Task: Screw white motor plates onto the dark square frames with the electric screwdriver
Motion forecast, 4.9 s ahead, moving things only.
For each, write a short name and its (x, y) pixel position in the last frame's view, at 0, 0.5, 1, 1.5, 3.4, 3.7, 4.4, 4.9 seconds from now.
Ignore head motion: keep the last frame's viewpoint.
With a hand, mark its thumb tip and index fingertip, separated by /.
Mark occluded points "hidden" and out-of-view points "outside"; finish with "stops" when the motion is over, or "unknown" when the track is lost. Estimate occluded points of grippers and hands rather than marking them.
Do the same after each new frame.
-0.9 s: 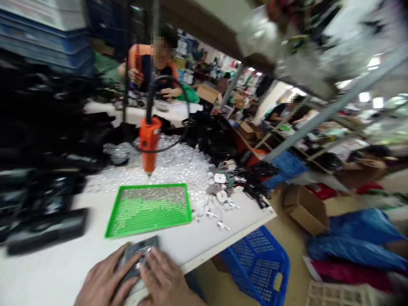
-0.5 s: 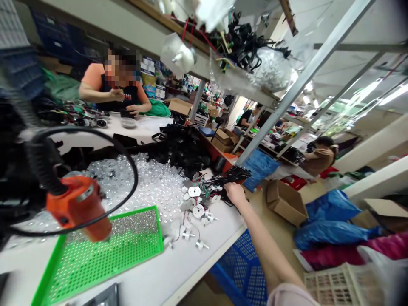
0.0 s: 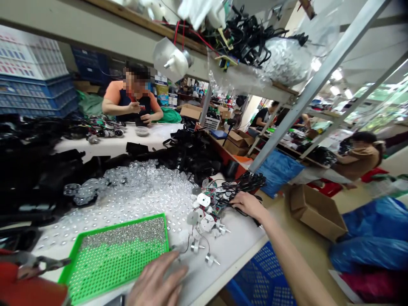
white motor plate with black cord: hidden hidden hidden hidden hidden (231, 183) (228, 165) (200, 194)
left hand: (179, 275)/(191, 260) (211, 210)/(214, 202) (227, 197)/(226, 197) (228, 222)/(224, 217) (206, 192)/(208, 196) (211, 201)/(210, 196) (207, 214)/(208, 211) (209, 244)/(180, 216)
right hand: (232, 203)/(230, 203) (244, 171)/(237, 168) (232, 178)/(226, 176) (242, 218)/(235, 213) unknown

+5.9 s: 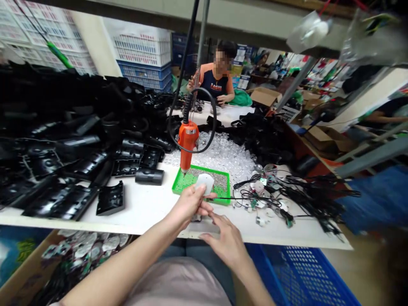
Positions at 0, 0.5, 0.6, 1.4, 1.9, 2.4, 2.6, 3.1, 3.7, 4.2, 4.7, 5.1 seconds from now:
dark square frame: (191, 208) (191, 208) (191, 208) (191, 208) (191, 208) (191, 208) (191, 208) (183, 210) (184, 210) (185, 210) (188, 207) (193, 209)
white motor plate with black cord: (205, 184) (196, 201) (196, 204) (188, 226) (183, 224) (185, 233) (193, 215) (187, 209) (186, 208) (186, 207) (189, 207) (192, 210)
left hand: (209, 183)/(208, 188) (200, 204)/(197, 208) (197, 208)/(195, 212) (187, 226)/(198, 225) (183, 225)/(194, 222) (184, 224)/(192, 226) (185, 224)/(195, 217) (182, 219)/(181, 203) (182, 220)/(184, 201) (184, 212)/(186, 200) (185, 213)/(188, 196) (192, 210)/(194, 202)
right hand: (205, 231)/(206, 217) (215, 234)/(212, 222) (220, 231)/(215, 217) (205, 238)/(187, 229) (190, 231)/(181, 227) (189, 241)/(182, 223) (194, 222)/(192, 206) (190, 215)/(184, 203) (189, 213)/(182, 202) (190, 209)/(185, 203) (210, 207)/(206, 206) (194, 223)/(195, 229)

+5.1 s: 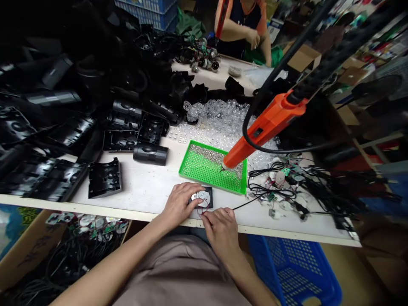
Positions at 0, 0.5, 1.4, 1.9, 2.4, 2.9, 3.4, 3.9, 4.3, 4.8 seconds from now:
orange electric screwdriver: (266, 129) (266, 129) (266, 129) (266, 129) (266, 129) (266, 129) (258, 129) (262, 144) (245, 151) (242, 153)
left hand: (201, 199)/(204, 190) (200, 197)/(201, 189) (200, 201)/(200, 184) (202, 203)/(202, 185) (201, 198)/(203, 187) (199, 206)/(196, 186) (198, 200)/(199, 184) (197, 196)/(199, 187) stops
right hand: (204, 215)/(203, 219) (206, 209)/(204, 213) (222, 206)/(210, 200) (216, 207)/(205, 199) (220, 205)/(207, 198) (219, 152)/(250, 117) (220, 134)/(233, 110) (237, 142)/(226, 134) (224, 151)/(218, 143) (220, 151)/(216, 141)

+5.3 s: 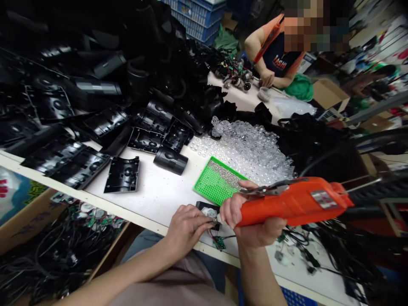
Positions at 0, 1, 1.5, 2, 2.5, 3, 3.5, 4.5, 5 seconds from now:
orange electric screwdriver: (290, 205) (298, 222) (274, 217) (295, 216) (242, 172) (288, 179) (260, 211) hidden hidden
dark square frame: (208, 216) (210, 215) (210, 216) (210, 217) (206, 217) (207, 217) (206, 217) (198, 216) (201, 217)
white motor plate with black cord: (209, 215) (209, 215) (209, 216) (210, 217) (207, 217) (208, 218) (207, 217) (185, 223) (195, 221)
left hand: (211, 224)/(213, 219) (211, 220)/(213, 203) (212, 218)/(213, 207) (211, 220)/(213, 208) (198, 217)/(202, 203) (200, 218)/(202, 204) (198, 218)/(202, 204) (186, 234)/(189, 208) (107, 190)/(107, 163)
right hand: (291, 225)/(247, 185) (293, 236)/(264, 196) (257, 222)/(242, 202) (264, 217)/(244, 186) (223, 176)/(214, 165) (249, 187)/(234, 157) (231, 223)/(219, 190) unknown

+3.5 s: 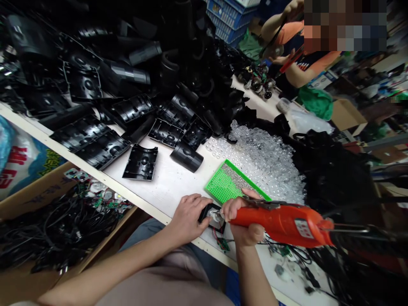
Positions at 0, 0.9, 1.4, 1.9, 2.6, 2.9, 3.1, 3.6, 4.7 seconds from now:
orange electric screwdriver: (277, 221) hidden hidden (296, 181) (263, 177) (256, 176) (255, 179) (302, 226) (284, 234)
white motor plate with black cord: (215, 218) (194, 220) (204, 219) (214, 218) stops
left hand: (207, 217)/(214, 204) (197, 231)/(202, 206) (132, 174)/(140, 148) (150, 69)/(154, 21) (202, 231)/(211, 218) stops

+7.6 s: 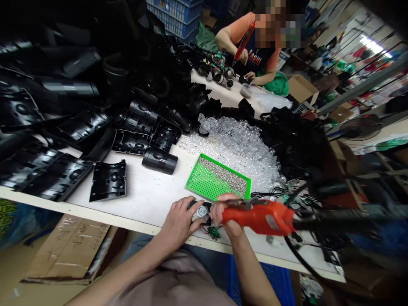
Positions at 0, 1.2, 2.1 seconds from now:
orange electric screwdriver: (256, 217) (247, 120) (247, 120)
dark square frame: (200, 212) (199, 213) (226, 227)
white motor plate with black cord: (201, 212) (252, 213) (235, 222)
left hand: (199, 217)/(203, 202) (195, 222)/(198, 198) (262, 244)/(249, 206)
right hand: (236, 219)/(218, 195) (255, 213)/(250, 204) (334, 224)/(324, 210)

